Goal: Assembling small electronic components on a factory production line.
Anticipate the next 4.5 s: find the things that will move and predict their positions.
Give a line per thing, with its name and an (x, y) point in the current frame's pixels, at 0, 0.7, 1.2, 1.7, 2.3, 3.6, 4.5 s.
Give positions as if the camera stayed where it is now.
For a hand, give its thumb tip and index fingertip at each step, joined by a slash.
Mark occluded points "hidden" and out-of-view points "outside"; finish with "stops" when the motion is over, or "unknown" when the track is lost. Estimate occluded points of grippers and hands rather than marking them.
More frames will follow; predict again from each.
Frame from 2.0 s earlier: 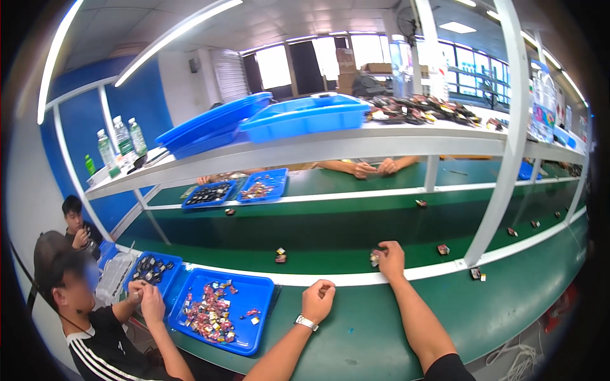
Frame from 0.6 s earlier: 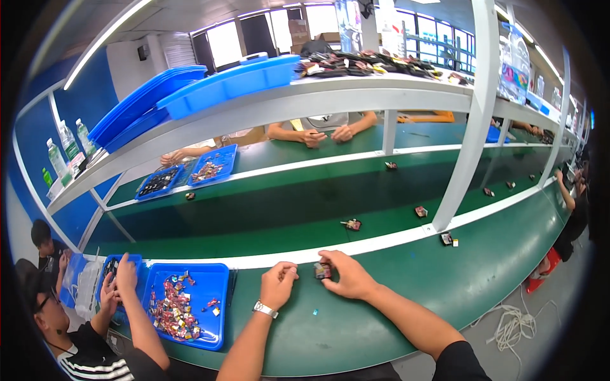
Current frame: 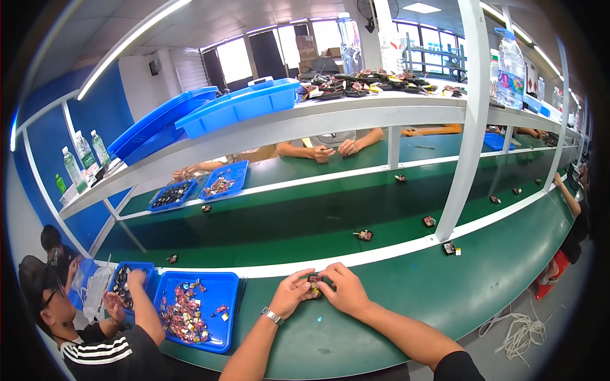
right hand: (321, 286)/(323, 277) (321, 287)/(321, 282) (320, 291)/(320, 287) (319, 294)/(316, 290) (317, 291)/(314, 285) stops

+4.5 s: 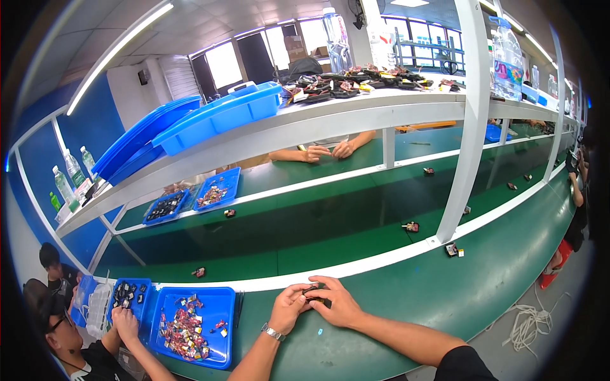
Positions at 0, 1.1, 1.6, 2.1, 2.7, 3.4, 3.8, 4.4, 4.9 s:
small black electronic module with red wiring: (312, 292) (311, 296) (315, 296) (318, 294) (326, 267) (366, 240) stops
small black electronic module with red wiring: (199, 272) (199, 272) (199, 272) (199, 272) (199, 272) (199, 272) (211, 270) (308, 308) (320, 295)
left hand: (306, 296)/(308, 287) (309, 295)/(312, 287) (311, 297)/(314, 287) (315, 296)/(318, 284) (308, 287)/(307, 274) (326, 295)/(322, 292) (331, 297)/(326, 288) (304, 290)/(311, 291) (309, 298)/(313, 285)
right hand: (315, 303)/(309, 295) (315, 299)/(313, 292) (320, 293)/(319, 289) (321, 294)/(320, 290) (321, 273)/(319, 256) (239, 274)/(248, 253) (243, 265)/(247, 248) (326, 307)/(318, 284) (324, 299)/(321, 288)

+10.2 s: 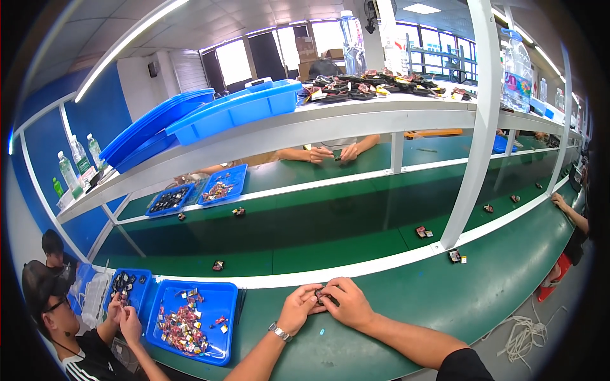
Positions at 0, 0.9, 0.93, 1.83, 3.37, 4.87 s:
small black electronic module with red wiring: (320, 296) (323, 300) (324, 299) (321, 290) (361, 242) (361, 242)
small black electronic module with red wiring: (218, 266) (218, 266) (218, 266) (218, 266) (303, 290) (316, 290)
right hand: (325, 299)/(325, 293) (327, 296)/(327, 292) (327, 296)/(327, 292) (328, 291)/(330, 276) (338, 281)/(338, 276) (327, 303)/(323, 298)

